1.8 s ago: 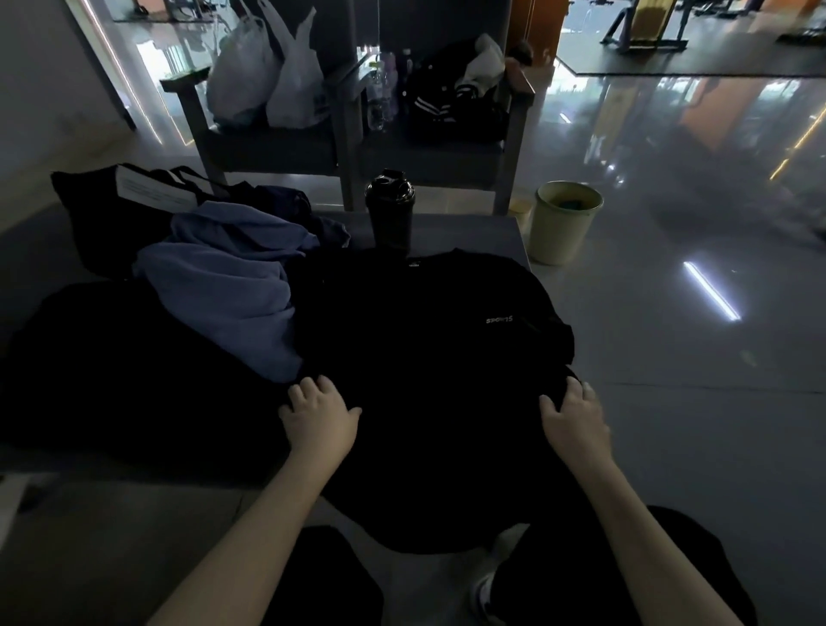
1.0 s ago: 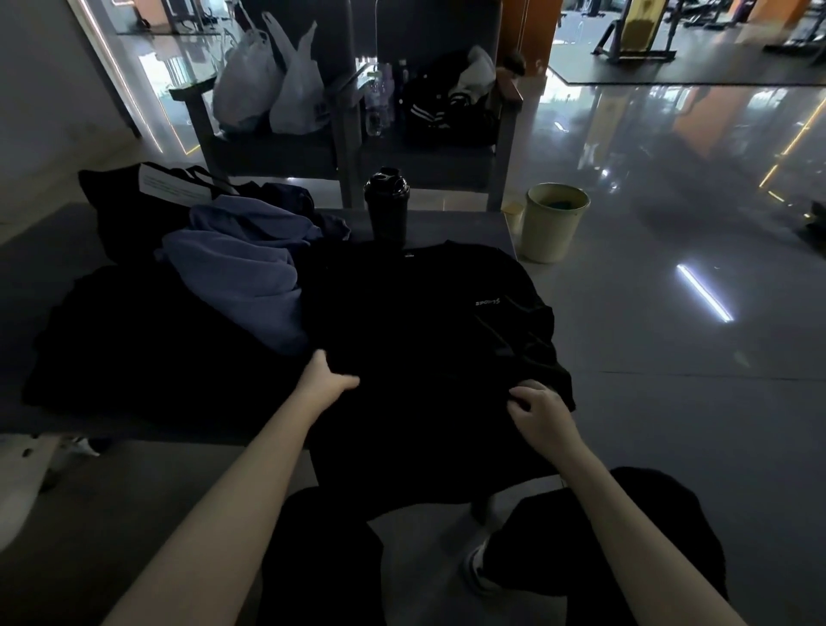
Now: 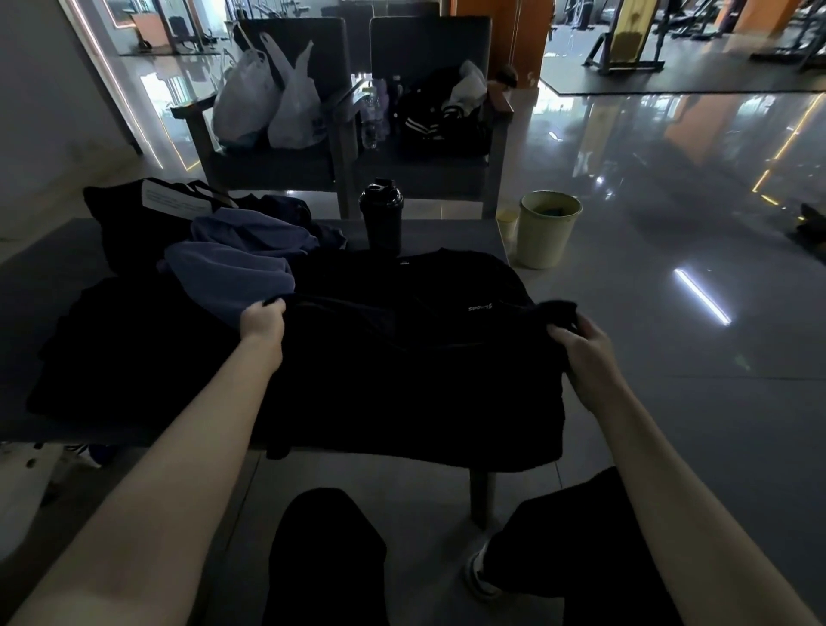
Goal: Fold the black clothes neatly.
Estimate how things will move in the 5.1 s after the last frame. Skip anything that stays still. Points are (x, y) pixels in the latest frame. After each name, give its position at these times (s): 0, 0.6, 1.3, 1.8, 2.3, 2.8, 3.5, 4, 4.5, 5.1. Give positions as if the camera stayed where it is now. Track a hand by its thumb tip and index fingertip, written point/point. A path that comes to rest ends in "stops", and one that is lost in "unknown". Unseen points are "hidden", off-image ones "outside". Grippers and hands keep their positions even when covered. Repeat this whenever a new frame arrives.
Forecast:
black T-shirt: (416, 361) (425, 358) (439, 390) (425, 434) (439, 430) (428, 410) (431, 366) (422, 363) (419, 362) (385, 339)
left hand: (284, 301)/(281, 296) (341, 395)/(311, 381) (296, 392)/(303, 350) (276, 490)/(316, 445) (279, 417)/(280, 441) (273, 382)/(268, 417) (280, 309)/(284, 322) (348, 339)/(335, 306) (338, 318)/(318, 301) (288, 253)/(278, 235)
right hand: (543, 331)/(540, 312) (544, 396)/(547, 392) (578, 419)/(578, 399) (569, 481)/(552, 418) (629, 417)/(614, 436) (649, 386)/(643, 412) (595, 329)/(586, 351) (504, 364)/(516, 337) (482, 355)/(486, 329) (414, 346)/(423, 321)

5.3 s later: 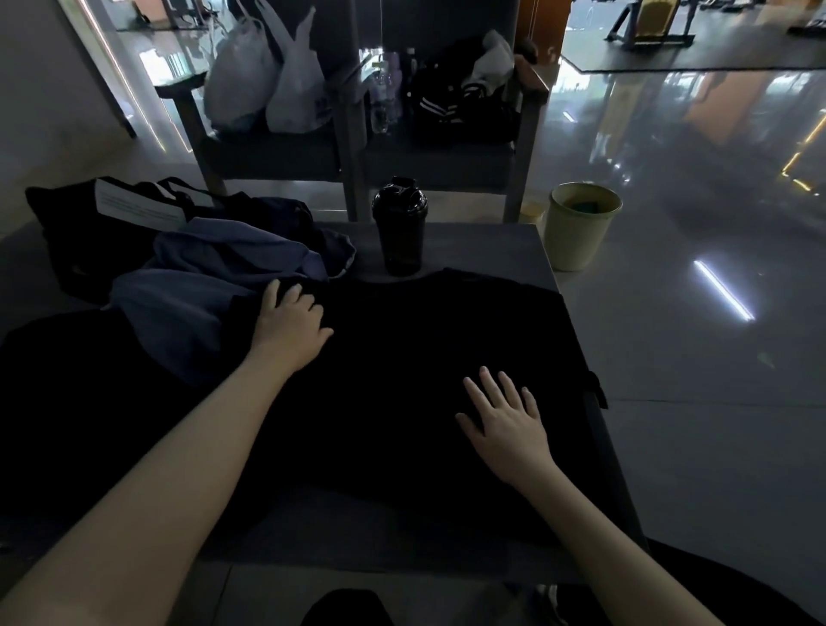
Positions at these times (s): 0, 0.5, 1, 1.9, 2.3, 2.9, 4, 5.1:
black T-shirt: (407, 398) (422, 413) (380, 383) (386, 379) (396, 384) (404, 395) (414, 411) (400, 384)
left hand: (331, 323)/(321, 302) (312, 300)/(301, 279) (250, 247)/(260, 235) (229, 275)/(236, 266) (333, 370)/(321, 365) (232, 437)/(218, 445) (298, 458)/(288, 447) (550, 300)/(540, 283)
right hand: (459, 411)/(468, 370) (507, 332)/(504, 324) (488, 292)/(494, 284) (423, 362)/(435, 330) (439, 400)/(458, 359) (480, 462)/(503, 415) (497, 494)/(513, 440) (585, 354)/(577, 369)

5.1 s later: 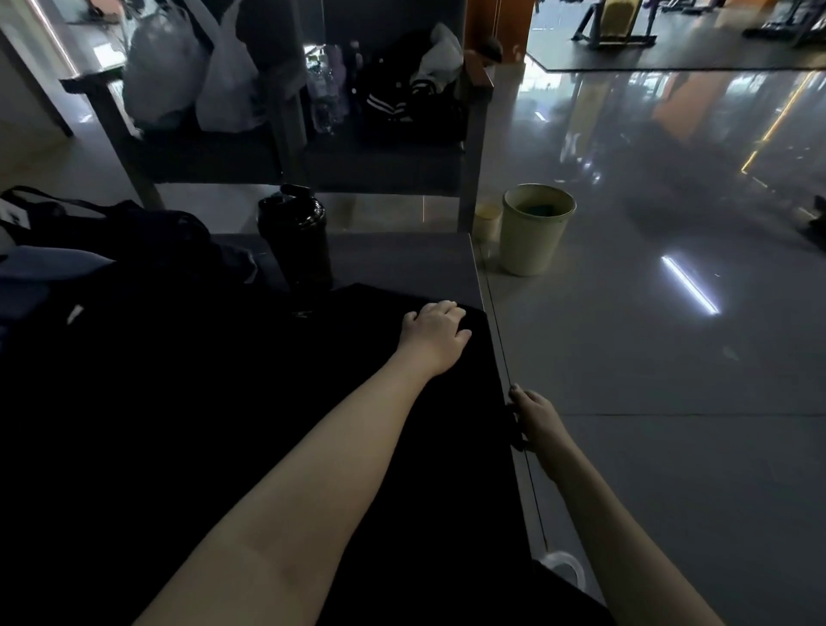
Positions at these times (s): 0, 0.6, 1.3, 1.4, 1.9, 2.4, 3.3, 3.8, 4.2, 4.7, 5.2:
black T-shirt: (290, 432) (341, 461) (357, 456) (354, 458) (340, 457) (308, 466) (267, 434) (227, 435) (205, 443) (213, 433) (219, 450)
left hand: (468, 326)/(460, 304) (466, 321)/(485, 327) (412, 289)/(425, 290) (404, 290)/(415, 291) (406, 314)/(397, 284) (382, 335)/(380, 317) (141, 292)/(95, 269) (77, 288)/(110, 269) (35, 289)/(56, 270) outside (125, 371)/(145, 336)
right hand: (509, 387)/(501, 405) (484, 350)/(494, 314) (468, 354)/(478, 297) (432, 384)/(438, 315) (460, 413)/(457, 389) (454, 405)/(451, 388) (261, 366)/(268, 349) (193, 301)/(177, 255) (170, 281)/(167, 279) (173, 278)/(171, 279) (141, 293)/(141, 314)

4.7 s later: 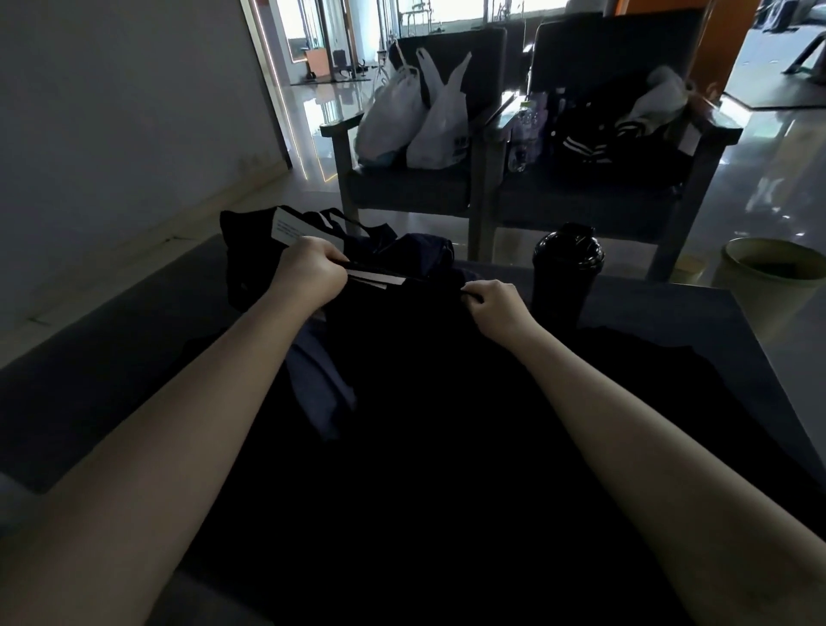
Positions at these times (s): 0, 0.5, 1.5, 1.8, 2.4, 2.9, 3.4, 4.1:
black T-shirt: (490, 452) (513, 473) (518, 507) (535, 513) (599, 562) (612, 570) (633, 577) (649, 570)
left hand: (330, 270)/(348, 257) (446, 377)/(457, 348) (421, 444)/(424, 389) (465, 528)/(470, 469) outside/(467, 569) outside/(407, 586) (362, 544)/(371, 540) (376, 467)/(376, 459)
right hand: (465, 298)/(456, 298) (457, 309)/(451, 328) (469, 421)/(474, 380) (532, 498)/(540, 444) outside/(711, 605) outside outside outside

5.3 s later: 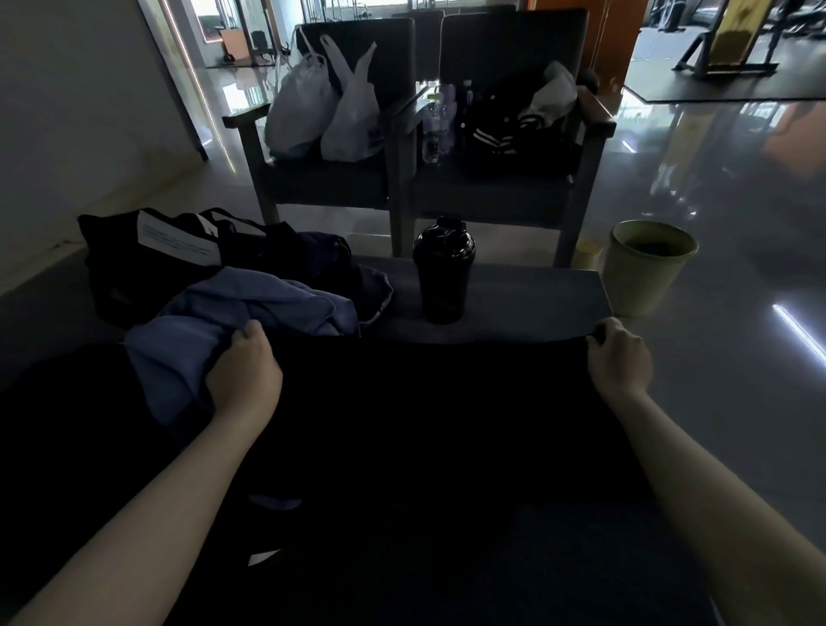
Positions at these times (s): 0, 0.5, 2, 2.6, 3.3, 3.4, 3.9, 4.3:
black T-shirt: (432, 419) (448, 419) (449, 503) (500, 531) (525, 538) (522, 535) (522, 545) (501, 537)
left hand: (259, 350)/(250, 330) (404, 420)/(392, 378) (295, 479)/(281, 492) (395, 462)/(387, 434) (442, 552)/(447, 492) (449, 549)/(447, 489) (394, 568)/(401, 496) (344, 551)/(371, 522)
right hand: (596, 335)/(600, 330) (507, 395)/(526, 364) (500, 578)/(538, 500) (510, 579)/(535, 501) (534, 576)/(539, 503) (536, 574)/(536, 506) (442, 440)/(464, 413) (412, 409)/(423, 416)

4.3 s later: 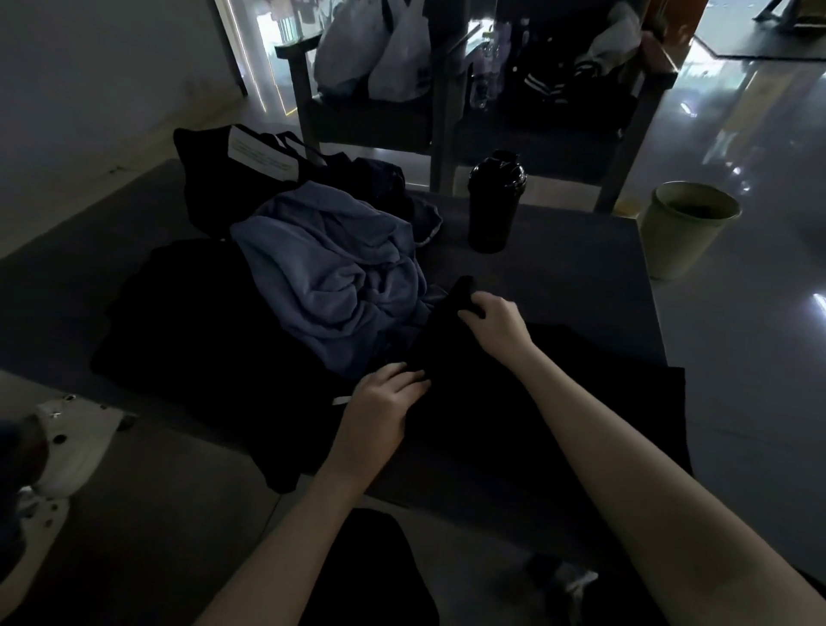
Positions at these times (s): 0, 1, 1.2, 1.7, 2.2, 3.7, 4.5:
black T-shirt: (529, 407) (557, 431) (570, 432) (563, 443) (567, 431) (577, 438) (566, 418)
left hand: (407, 401)/(427, 386) (480, 401)/(497, 369) (508, 383)/(496, 346) (538, 369)/(542, 341) (420, 327)/(406, 315) (484, 443)/(481, 444) (490, 414)/(472, 423)
right hand: (462, 310)/(471, 317) (572, 416)/(603, 377) (581, 427)/(628, 396) (573, 450)/(593, 413) (571, 430)/(587, 385) (642, 574)/(591, 490) (629, 476)/(655, 448)

